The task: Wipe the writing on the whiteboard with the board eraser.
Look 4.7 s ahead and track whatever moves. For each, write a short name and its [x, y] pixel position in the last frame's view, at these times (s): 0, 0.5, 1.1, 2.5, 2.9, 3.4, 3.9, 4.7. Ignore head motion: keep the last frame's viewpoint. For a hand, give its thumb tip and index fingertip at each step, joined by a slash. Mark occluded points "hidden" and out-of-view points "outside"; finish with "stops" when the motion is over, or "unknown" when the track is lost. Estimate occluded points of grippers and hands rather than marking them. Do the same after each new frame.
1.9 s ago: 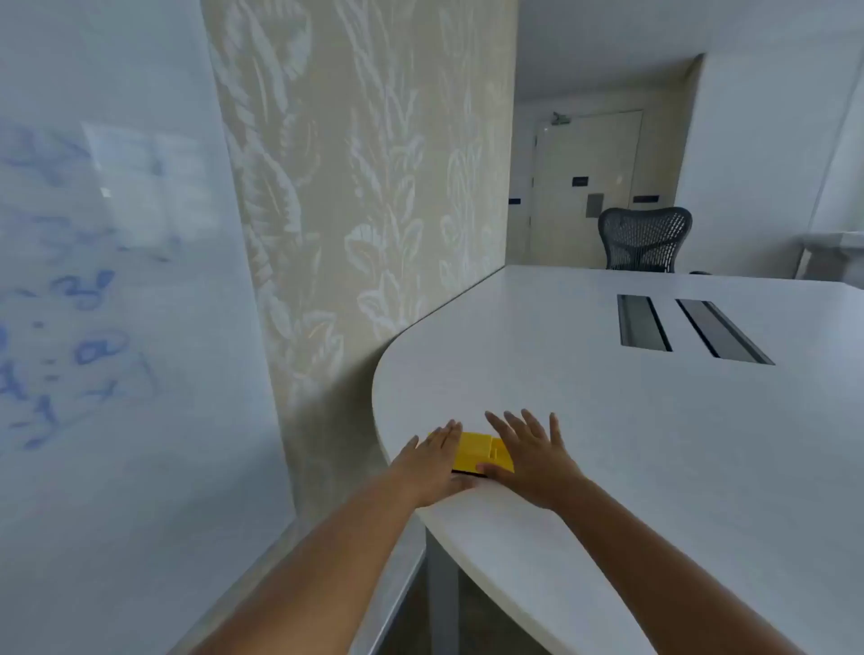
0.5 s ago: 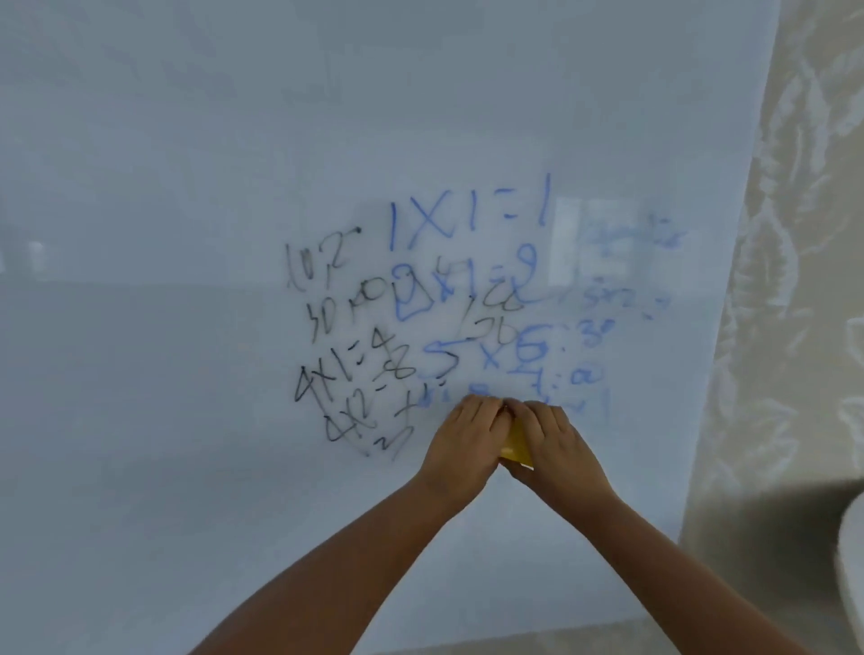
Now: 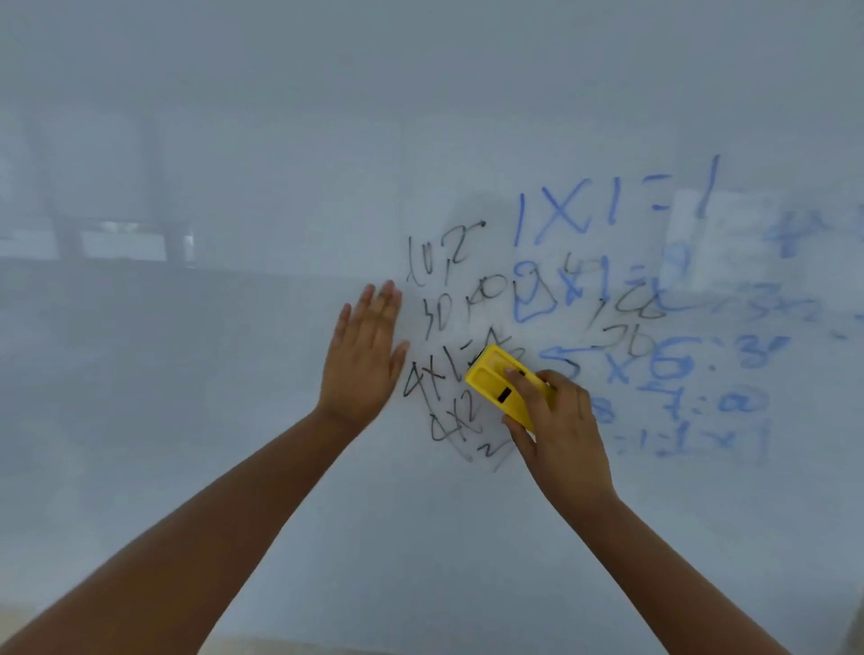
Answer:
yellow board eraser: [514, 390] [507, 305] [490, 309] [424, 282] [459, 246] [457, 236] [457, 235] [451, 419]
left hand: [404, 338]/[390, 294] [366, 309]/[354, 264] [364, 311]/[356, 266] [362, 314]/[356, 270] [361, 317]/[355, 271] [361, 317]/[355, 270] [358, 318]/[353, 272] [351, 322]/[351, 276]
right hand: [508, 420]/[513, 370] [494, 327]/[503, 283] [475, 323]/[489, 282] [421, 309]/[409, 258] [455, 275]/[449, 222] [456, 267]/[448, 212] [456, 265]/[451, 209] [450, 438]/[443, 400]

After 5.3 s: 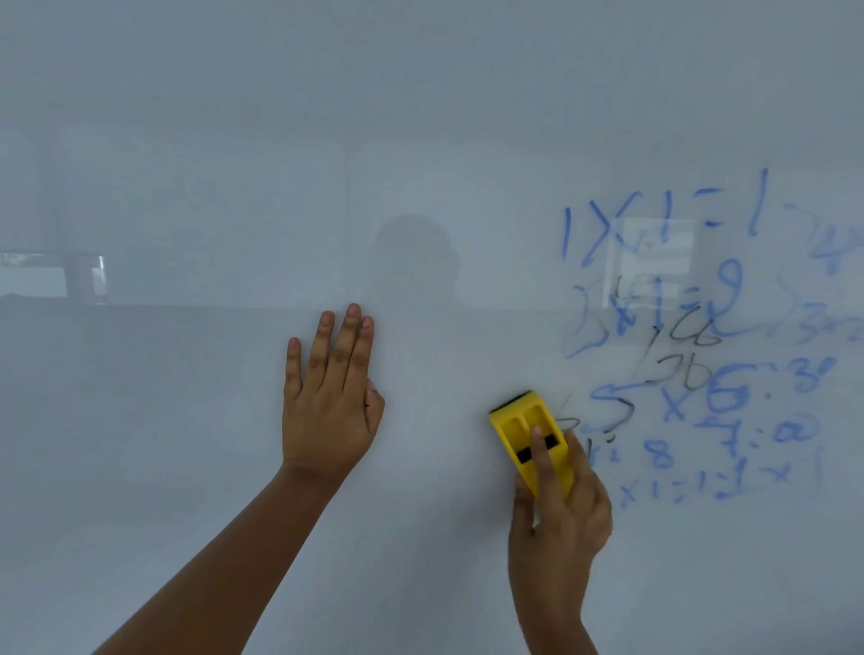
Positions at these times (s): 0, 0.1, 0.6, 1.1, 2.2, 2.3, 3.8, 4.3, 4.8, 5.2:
yellow board eraser: [537, 450] [493, 467] [530, 473] [565, 477] [648, 407] [643, 365] [567, 299] [549, 270] [593, 225] [660, 204]
left hand: [357, 372]/[355, 313] [357, 373]/[355, 314] [357, 376]/[353, 317] [358, 377]/[351, 319] [361, 380]/[350, 322] [361, 381]/[351, 322] [363, 388]/[354, 329] [368, 384]/[356, 327] [496, 289]/[485, 230] [496, 293]/[484, 229]
right hand: [524, 478]/[534, 431] [484, 493]/[482, 449] [509, 501]/[521, 451] [549, 506]/[563, 455] [619, 439]/[658, 381] [618, 396]/[657, 337] [527, 324]/[554, 269] [539, 311]/[533, 235] [581, 274]/[576, 191] [637, 256]/[651, 173]

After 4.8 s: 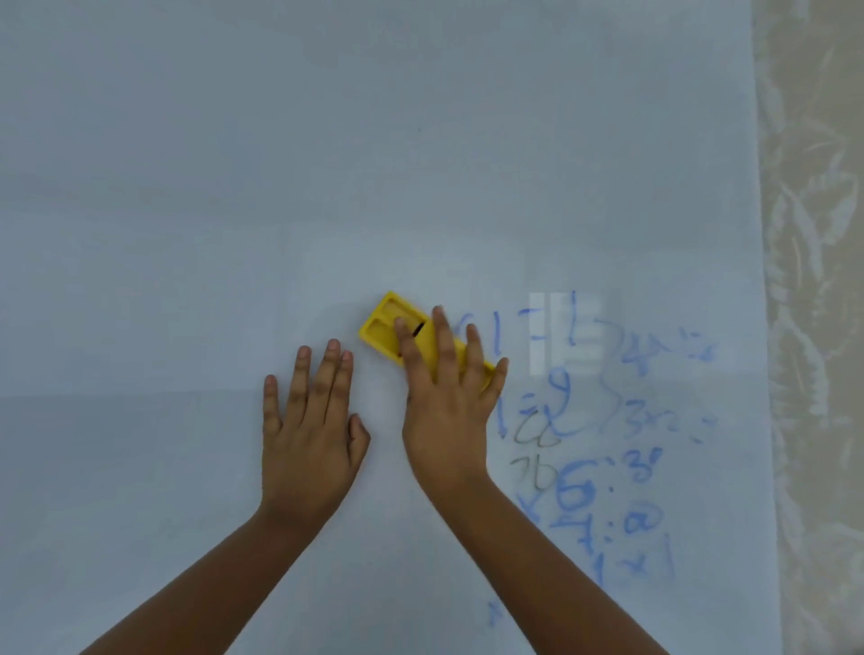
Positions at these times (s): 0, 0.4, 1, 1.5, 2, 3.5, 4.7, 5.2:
yellow board eraser: [428, 346] [486, 325] [454, 383] [554, 360] [608, 344] [705, 338] [663, 516] [678, 496]
left hand: [343, 408]/[333, 350] [345, 411]/[332, 350] [346, 412]/[330, 353] [346, 413]/[329, 354] [345, 415]/[329, 355] [342, 422]/[324, 366] [338, 423]/[323, 370] [338, 429]/[322, 372]
right hand: [426, 388]/[405, 319] [477, 368]/[472, 301] [459, 415]/[429, 357] [557, 396]/[550, 340] [596, 377]/[611, 323] [688, 354]/[719, 308] [653, 551]/[675, 494] [662, 525]/[690, 474]

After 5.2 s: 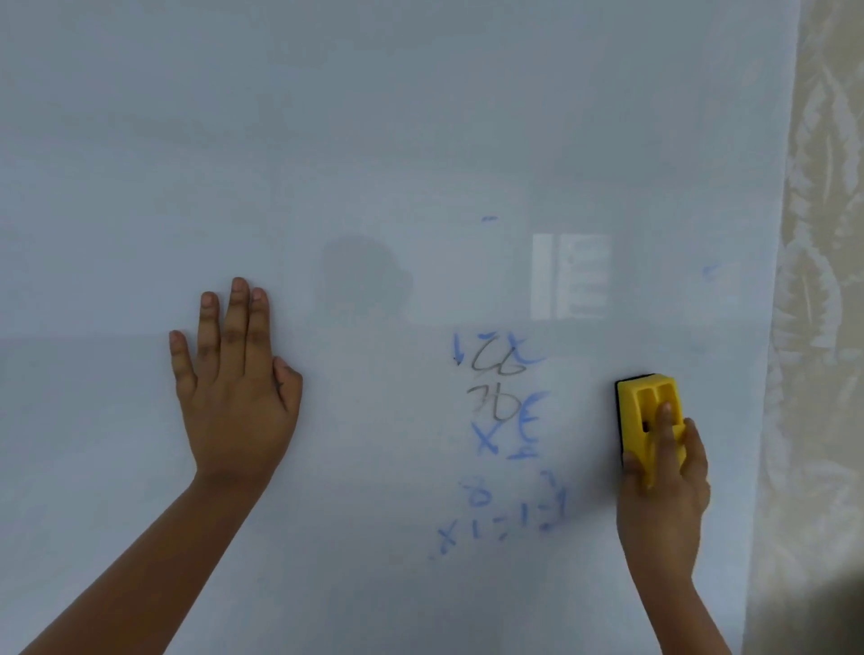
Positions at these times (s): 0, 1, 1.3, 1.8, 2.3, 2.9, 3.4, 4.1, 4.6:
yellow board eraser: [652, 429] [654, 503] [640, 521] [505, 552] [495, 556] [572, 409] [566, 381] [485, 372] [666, 290]
left hand: [267, 352]/[243, 287] [266, 355]/[245, 292] [266, 355]/[245, 292] [266, 358]/[243, 294] [266, 360]/[244, 295] [266, 361]/[242, 296] [267, 363]/[243, 301] [270, 364]/[242, 302] [271, 368]/[241, 308]
right hand: [633, 460]/[668, 406] [629, 525]/[671, 479] [615, 538]/[653, 496] [509, 587]/[496, 538] [509, 572]/[481, 537] [560, 450]/[575, 387] [558, 425]/[568, 361] [493, 417]/[484, 351] [652, 311]/[692, 262]

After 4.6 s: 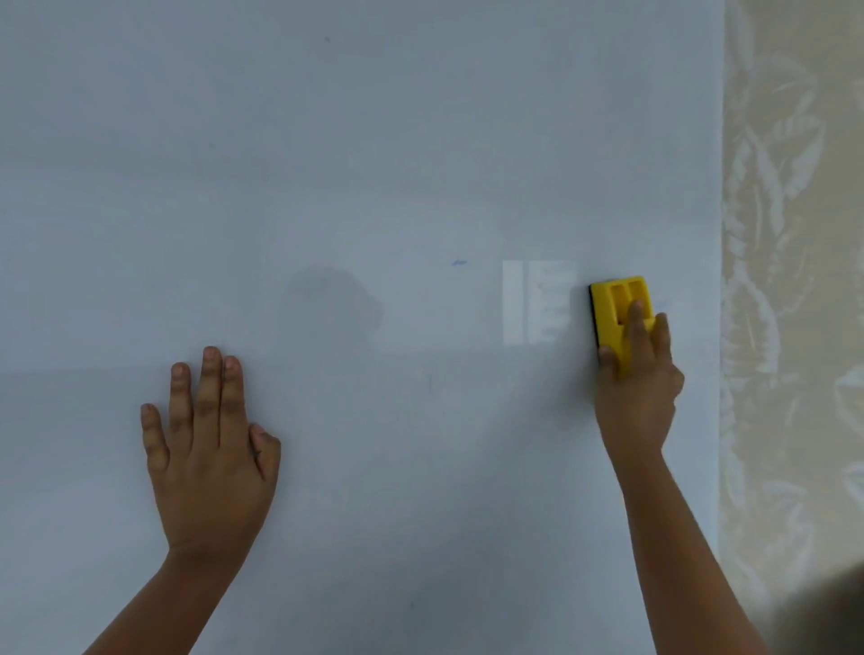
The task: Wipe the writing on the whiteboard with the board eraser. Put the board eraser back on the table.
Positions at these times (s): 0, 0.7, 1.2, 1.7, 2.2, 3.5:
yellow board eraser: [625, 327] [577, 276] [503, 304] [342, 539] [518, 544] outside
left hand: [243, 416]/[213, 356] [246, 421]/[217, 361] [253, 433]/[229, 372] [313, 566]/[331, 501] [463, 545]/[497, 506] outside
right hand: [614, 346]/[646, 301] [562, 301]/[592, 247] [496, 341]/[512, 279] [350, 584]/[309, 535] [529, 596]/[522, 514] outside

